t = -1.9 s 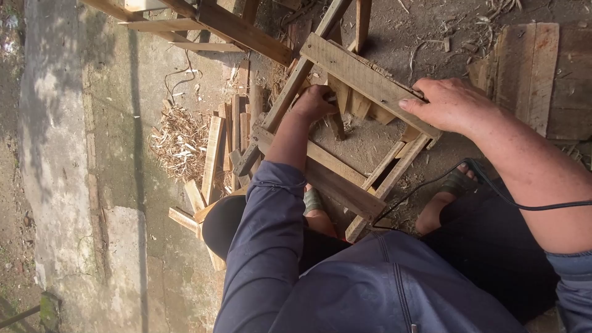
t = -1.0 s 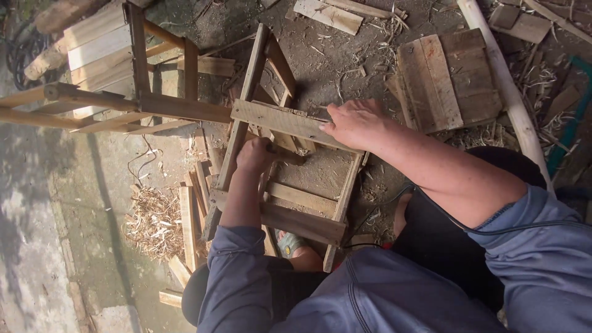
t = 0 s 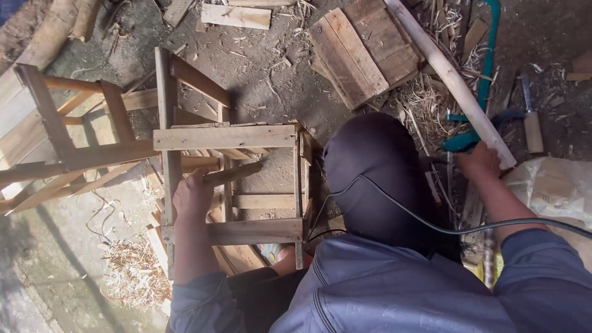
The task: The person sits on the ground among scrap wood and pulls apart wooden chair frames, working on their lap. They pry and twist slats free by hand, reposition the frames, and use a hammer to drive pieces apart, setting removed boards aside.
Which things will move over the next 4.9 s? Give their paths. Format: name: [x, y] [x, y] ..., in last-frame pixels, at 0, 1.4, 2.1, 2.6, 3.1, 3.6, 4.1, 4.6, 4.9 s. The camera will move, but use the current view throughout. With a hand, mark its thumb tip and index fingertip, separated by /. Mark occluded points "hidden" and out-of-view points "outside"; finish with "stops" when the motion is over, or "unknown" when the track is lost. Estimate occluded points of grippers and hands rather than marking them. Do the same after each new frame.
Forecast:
partly dismantled wooden chair frame: [227, 166] [227, 166] [227, 166] [227, 166] [227, 166] [227, 166] [227, 166] [225, 162] [215, 151]
short thick wooden stick: [227, 175] [235, 172] [229, 180] [224, 179] [178, 193] [281, 96] [351, 89] [390, 86] [398, 83]
curved billhook knife: [500, 122] [488, 161] [481, 180] hidden hidden hidden hidden hidden hidden
left hand: [203, 181]/[209, 172] [220, 179]/[213, 173] [212, 187]/[210, 175] [217, 184]/[212, 178] [178, 192]/[162, 190] [165, 213]/[111, 203] [160, 188]/[131, 177] [143, 131]/[166, 150] [145, 122]/[155, 139]
right hand: [458, 154]/[478, 149] [471, 172]/[497, 175] [483, 160]/[485, 173] unknown

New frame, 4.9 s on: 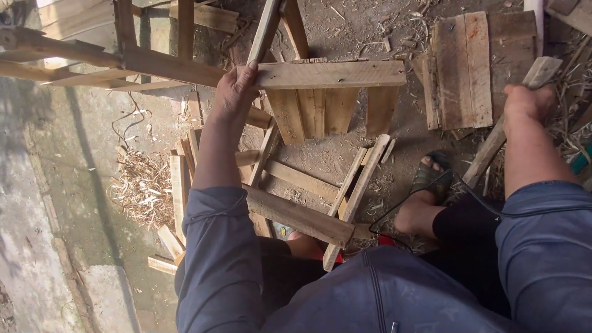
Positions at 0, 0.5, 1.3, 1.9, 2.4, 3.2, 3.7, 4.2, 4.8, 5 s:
partly dismantled wooden chair frame: [310, 125] [303, 138] [303, 141] [286, 147] [290, 166] [287, 195] [321, 181] [320, 189] [316, 192] [319, 186]
short thick wooden stick: [507, 125] [487, 106] [507, 136] [526, 124] [438, 85] [398, 118] [428, 138] [411, 144] [457, 115] [486, 72]
square wooden plank seat panel: [479, 69] [479, 69] [479, 69] [479, 69] [393, 64] [350, 74] stops
left hand: [255, 62]/[251, 82] [257, 77]/[263, 76] [259, 85]/[263, 66] [222, 120]/[223, 87] [220, 140]/[220, 104] [209, 170]/[203, 127] [244, 129]/[244, 93] [252, 128]/[253, 98] [247, 111]/[260, 96] [249, 98]/[265, 84]
right hand: [507, 90]/[531, 87] [473, 76]/[493, 72] [515, 89]/[519, 94] [508, 86]/[553, 74] [421, 80]/[439, 52] [384, 121]/[375, 107] [405, 127]/[399, 116] [398, 146]/[394, 133] [428, 97]/[443, 85] [454, 42]/[467, 26]

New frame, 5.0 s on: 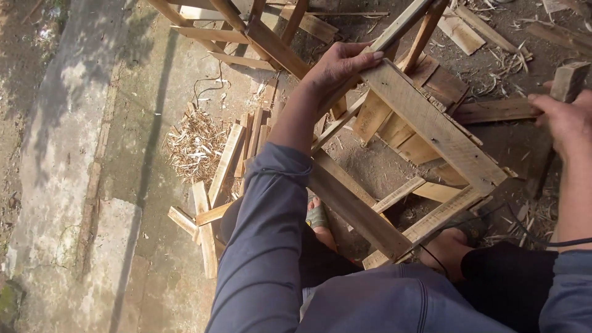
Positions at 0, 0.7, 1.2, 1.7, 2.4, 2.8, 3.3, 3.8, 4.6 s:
partly dismantled wooden chair frame: [398, 153] [392, 154] [381, 140] [373, 133] [375, 139] [397, 144] [380, 141] [391, 149] [383, 152]
short thick wooden stick: [553, 130] [456, 126] [352, 104] [325, 111] [372, 120] [381, 120] [348, 129] [327, 144] [372, 142]
left hand: [381, 58]/[386, 59] [374, 49]/[377, 65] [328, 90]/[322, 85] [339, 83]/[327, 82] [327, 86]/[336, 73] [339, 89]/[348, 81] [329, 95]/[340, 86] [346, 89]/[354, 80] [343, 92]/[335, 91]
right hand: [530, 96]/[545, 87] [392, 119]/[387, 65] [386, 110]/[395, 54] [378, 111]/[378, 58] [375, 114]/[373, 65] [414, 119]/[411, 64] [385, 125]/[380, 73] [402, 121]/[404, 91] [382, 122]/[380, 71]

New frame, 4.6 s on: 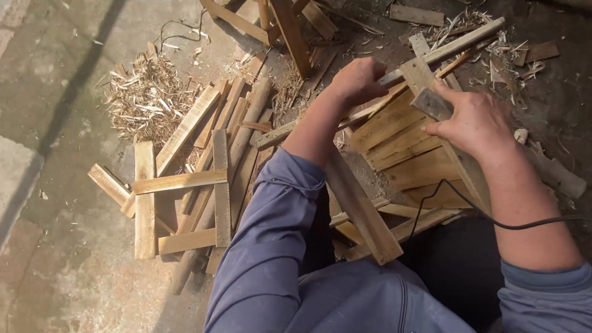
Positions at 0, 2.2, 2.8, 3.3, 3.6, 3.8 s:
partly dismantled wooden chair frame: [407, 157] [403, 149] [414, 133] [406, 131] [392, 126] [385, 123]
short thick wooden stick: [500, 143] hidden hidden [491, 284] stops
left hand: [379, 91]/[373, 87] [414, 73]/[408, 88] [436, 95]/[414, 83] [427, 73]/[410, 73] [414, 73]/[395, 72] [412, 70]/[381, 66]

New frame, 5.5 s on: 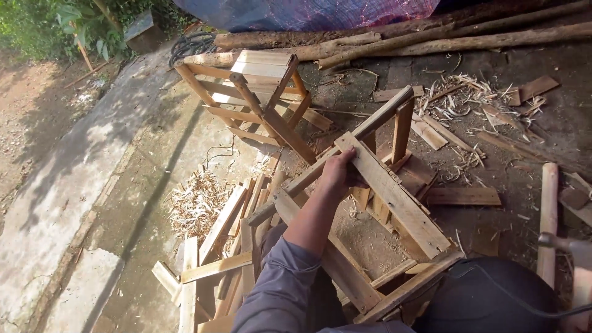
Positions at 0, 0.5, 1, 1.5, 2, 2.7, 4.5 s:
claw hammer with wooden handle: hidden [422, 146] [378, 148] [380, 145] [376, 146] [388, 128] hidden

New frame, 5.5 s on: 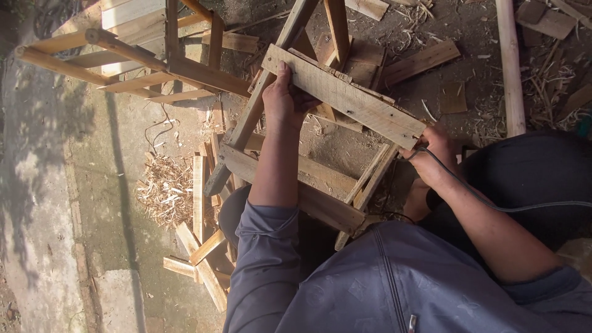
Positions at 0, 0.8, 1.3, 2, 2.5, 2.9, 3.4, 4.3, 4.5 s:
left hand: [284, 64]/[298, 76] [286, 68]/[296, 82] [279, 67]/[291, 79] [287, 68]/[301, 77] [285, 67]/[298, 75] [284, 75]/[294, 79] [292, 96]/[290, 89] [345, 233]/[334, 191] [345, 228]/[335, 188]
right hand: [402, 150]/[417, 144] [391, 139]/[408, 118] [405, 151]/[410, 123] [432, 135]/[427, 112] [421, 147]/[417, 110] [416, 145]/[397, 113] [408, 145]/[400, 109] [419, 133]/[401, 94] [418, 119]/[399, 88]

